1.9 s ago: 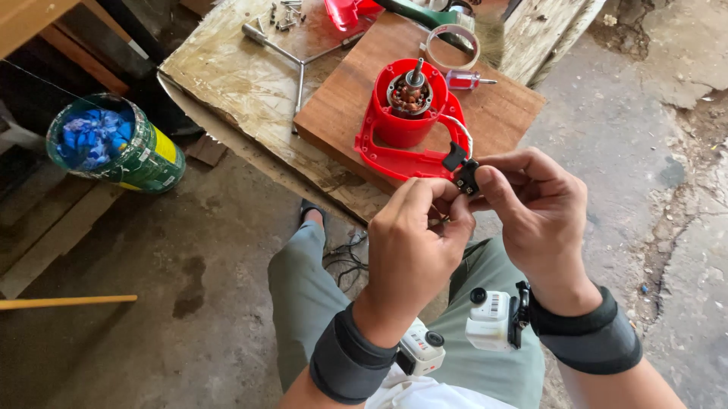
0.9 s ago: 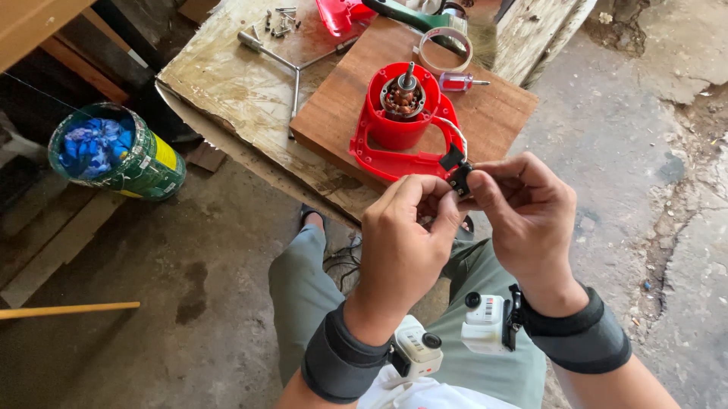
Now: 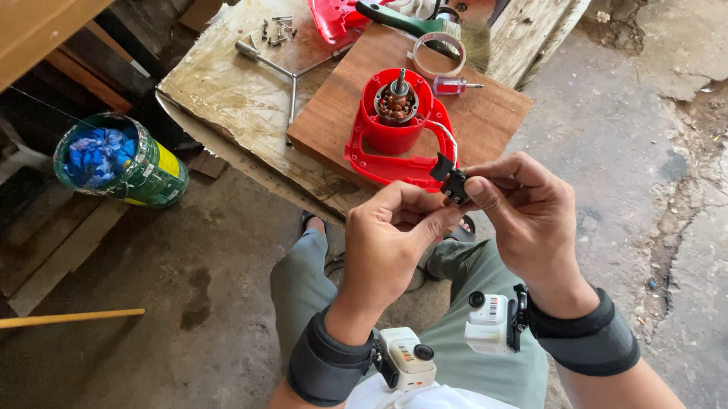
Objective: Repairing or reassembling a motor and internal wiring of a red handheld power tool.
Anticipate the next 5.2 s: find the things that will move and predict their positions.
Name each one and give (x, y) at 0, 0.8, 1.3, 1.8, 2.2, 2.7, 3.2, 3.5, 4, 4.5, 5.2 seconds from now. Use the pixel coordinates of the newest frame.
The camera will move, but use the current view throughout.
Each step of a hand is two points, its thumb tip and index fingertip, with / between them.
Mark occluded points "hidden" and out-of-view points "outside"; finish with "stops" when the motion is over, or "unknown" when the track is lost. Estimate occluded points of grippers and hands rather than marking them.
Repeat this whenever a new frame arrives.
black trigger switch: (452, 181) (457, 175) (453, 178) (456, 175) (455, 177) (453, 185) (454, 186) (452, 187) (444, 200) (415, 197) (406, 207)
stubby red-handled screwdriver: (454, 85) (454, 85) (454, 85) (454, 85) (454, 85) (454, 85) (454, 85) (454, 85) (454, 85) (454, 85) (449, 100)
left hand: (453, 211)/(444, 204) (455, 203)/(448, 191) (449, 203)/(450, 198) (455, 201)/(445, 194) (452, 204)/(442, 196) (446, 203)/(444, 184) (450, 209)/(445, 189) (447, 209)/(443, 192) (448, 218)/(439, 173) (425, 213)/(420, 187) (417, 221)/(405, 195)
right hand: (474, 184)/(471, 178) (480, 180)/(474, 176) (476, 181)/(472, 177) (478, 179)/(474, 176) (477, 185)/(472, 182) (475, 190)/(469, 187) (474, 190)/(469, 187) (474, 194)/(469, 190) (466, 197)/(460, 196) (483, 107)/(476, 110) (441, 112)/(449, 87)

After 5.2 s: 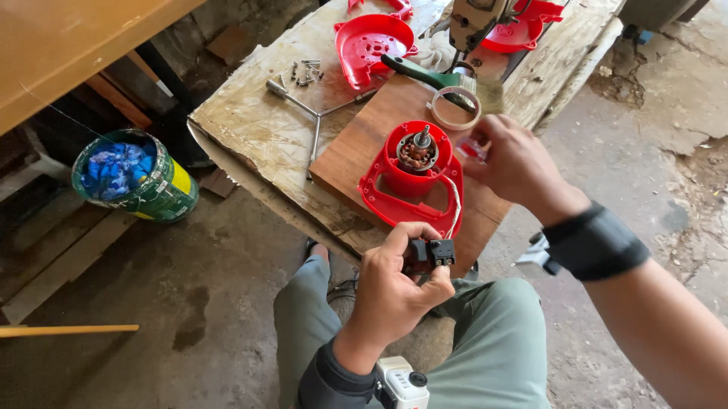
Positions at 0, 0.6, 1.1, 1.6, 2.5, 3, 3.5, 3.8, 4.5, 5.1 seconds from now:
black trigger switch: (435, 252) (433, 267) (439, 274) (449, 277) (474, 281) (482, 285) (474, 280) (475, 283) (475, 279) (482, 284)
stubby red-handled screwdriver: (473, 149) (505, 284) (499, 294) (508, 289) (526, 320) (523, 317) (521, 313) (526, 310) (521, 311) (532, 306)
left hand: (445, 266)/(434, 241) (445, 277)/(432, 248) (449, 285)/(441, 251) (458, 287)/(450, 253) (480, 291)/(477, 262) (484, 295)/(487, 266) (478, 291)/(478, 262) (479, 292)/(479, 263) (482, 292)/(481, 265) (484, 292)/(485, 266)
right hand: (465, 158)/(473, 136) (508, 299)/(517, 259) (505, 310)/(504, 276) (499, 302)/(513, 280) (512, 330)/(520, 302) (513, 337)/(516, 306) (512, 326)/(515, 294) (506, 316)/(515, 282) (509, 323)/(518, 285) (509, 308)/(507, 278)

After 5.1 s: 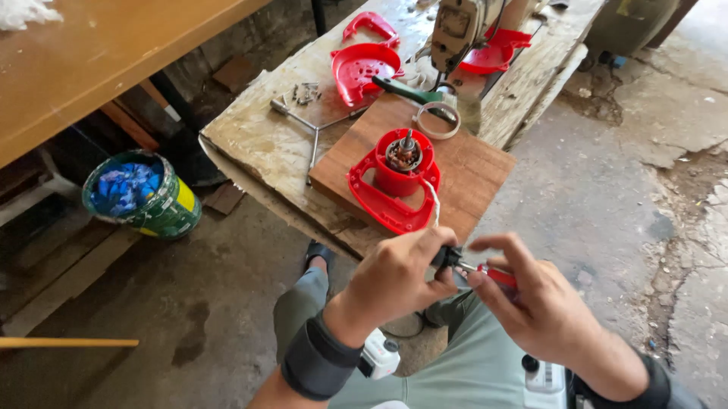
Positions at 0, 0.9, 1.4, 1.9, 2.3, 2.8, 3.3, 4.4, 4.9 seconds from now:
black trigger switch: (447, 257) (440, 257) (442, 248) (445, 250) (439, 246) (443, 250) (426, 242) (432, 250) (443, 249)
stubby red-handled screwdriver: (493, 276) (481, 279) (469, 269) (487, 273) (465, 266) (480, 276) (492, 273) (476, 265) (479, 276)
left hand: (450, 265)/(448, 240) (446, 267)/(447, 240) (443, 258)/(449, 229) (446, 261)/(453, 231) (441, 258)/(443, 229) (451, 261)/(451, 232) (433, 256)/(439, 223) (439, 268)/(444, 242) (446, 263)/(454, 232)
right hand: (475, 281)/(474, 257) (467, 293)/(465, 268) (471, 285)/(467, 259) (471, 281)/(478, 252) (465, 283)/(464, 256) (472, 280)/(476, 261) (483, 281)/(489, 246) (500, 295)/(451, 261) (468, 294)/(469, 266)

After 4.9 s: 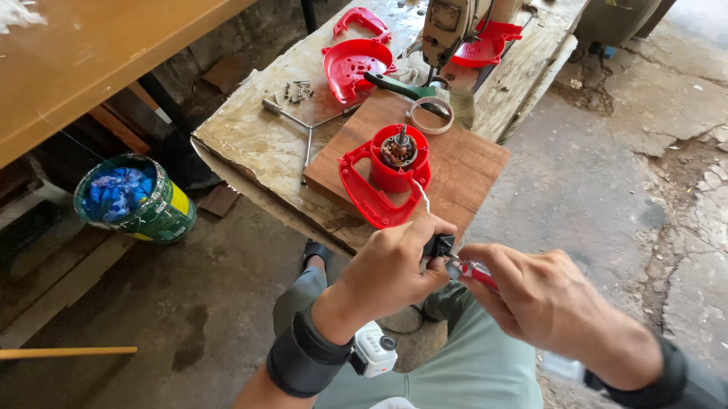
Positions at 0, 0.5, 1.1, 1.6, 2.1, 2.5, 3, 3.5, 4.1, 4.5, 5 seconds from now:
black trigger switch: (439, 245) (425, 221) (432, 223) (447, 229) (452, 236) (441, 229) (463, 216) (473, 208) (471, 206) (460, 207) (463, 212)
stubby red-handled screwdriver: (475, 272) (481, 253) (488, 242) (491, 246) (494, 249) (488, 243) (518, 245) (495, 223) (507, 230) stops
left hand: (442, 260)/(450, 228) (435, 237)/(435, 207) (435, 236)/(442, 220) (462, 247)/(454, 224) (460, 253)/(458, 225) (449, 244)/(451, 208) (464, 230)/(472, 195) (462, 222)/(477, 186) (461, 217)/(480, 186) (461, 219)/(468, 187) (462, 225)/(473, 192)
right hand: (465, 290)/(465, 261) (468, 263)/(471, 240) (458, 250)/(464, 224) (465, 245)/(468, 235) (465, 251)/(469, 240) (470, 251)/(480, 227) (503, 259)/(502, 223) (497, 257)/(493, 215) (489, 236)/(501, 207) (501, 251)/(492, 215) (490, 250)/(501, 213)

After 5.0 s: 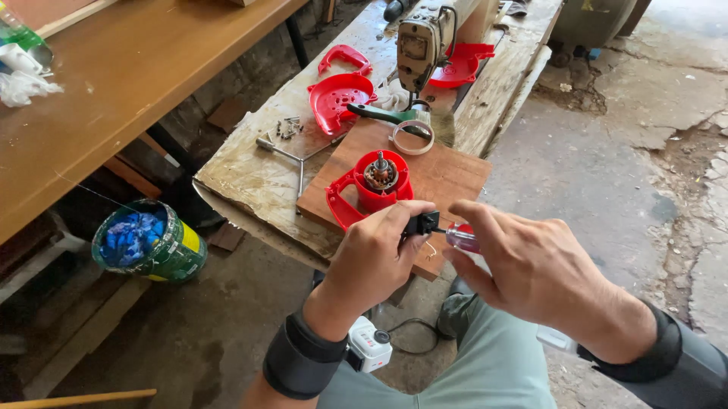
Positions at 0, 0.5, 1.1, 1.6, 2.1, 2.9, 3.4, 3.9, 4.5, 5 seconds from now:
black trigger switch: (423, 223) (424, 225) (402, 226) (406, 225) (421, 225) (431, 221) (415, 245) (408, 249) stops
stubby red-handled screwdriver: (462, 236) (457, 244) (465, 241) (469, 231) (460, 226) (467, 243) (449, 249) (468, 263) (463, 261) (451, 260)
left hand: (424, 235)/(429, 204) (423, 234)/(430, 205) (415, 238)/(410, 208) (407, 245)/(410, 209) (416, 249)/(413, 217) (412, 249)/(408, 236) (417, 255)/(410, 235) (409, 261)/(404, 232) (416, 263)/(409, 234) (412, 262)/(403, 232)
right hand: (451, 256)/(456, 221) (445, 259)/(452, 233) (449, 252)/(457, 229) (456, 240)/(457, 208) (434, 235)/(429, 232) (451, 221)/(438, 228) (443, 232)/(439, 244) (455, 276)/(452, 248) (448, 268)/(454, 246) (453, 284)/(433, 260)

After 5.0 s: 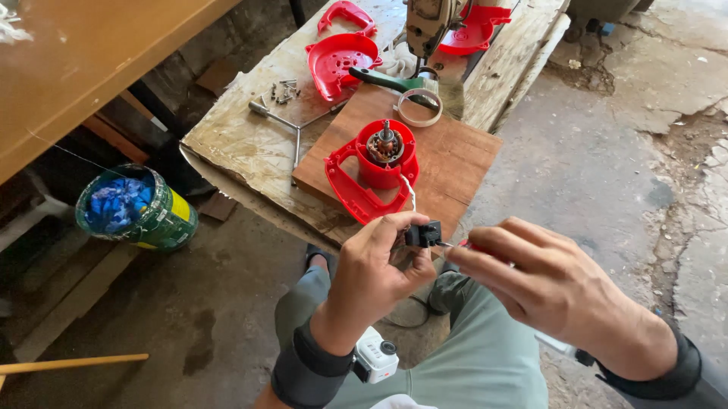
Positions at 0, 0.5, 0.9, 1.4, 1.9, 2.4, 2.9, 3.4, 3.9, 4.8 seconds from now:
stubby red-handled screwdriver: (472, 248) (478, 255) (478, 250) (486, 246) (487, 241) (455, 239) (470, 239) (469, 240) (465, 227) (464, 223)
left hand: (427, 247)/(420, 215) (443, 248)/(428, 212) (427, 244)/(427, 211) (439, 242)/(431, 214) (441, 241)/(430, 217) (428, 239)/(425, 208) (434, 238)/(429, 205) (430, 236)/(424, 204) stops
right hand: (472, 273)/(453, 247) (459, 267)/(463, 238) (461, 260)/(467, 232) (463, 244)/(470, 229) (465, 233)/(460, 231) (462, 262)/(454, 238) (467, 255)/(465, 221) (478, 257)/(463, 223) (465, 251)/(455, 210) (480, 248)/(449, 227)

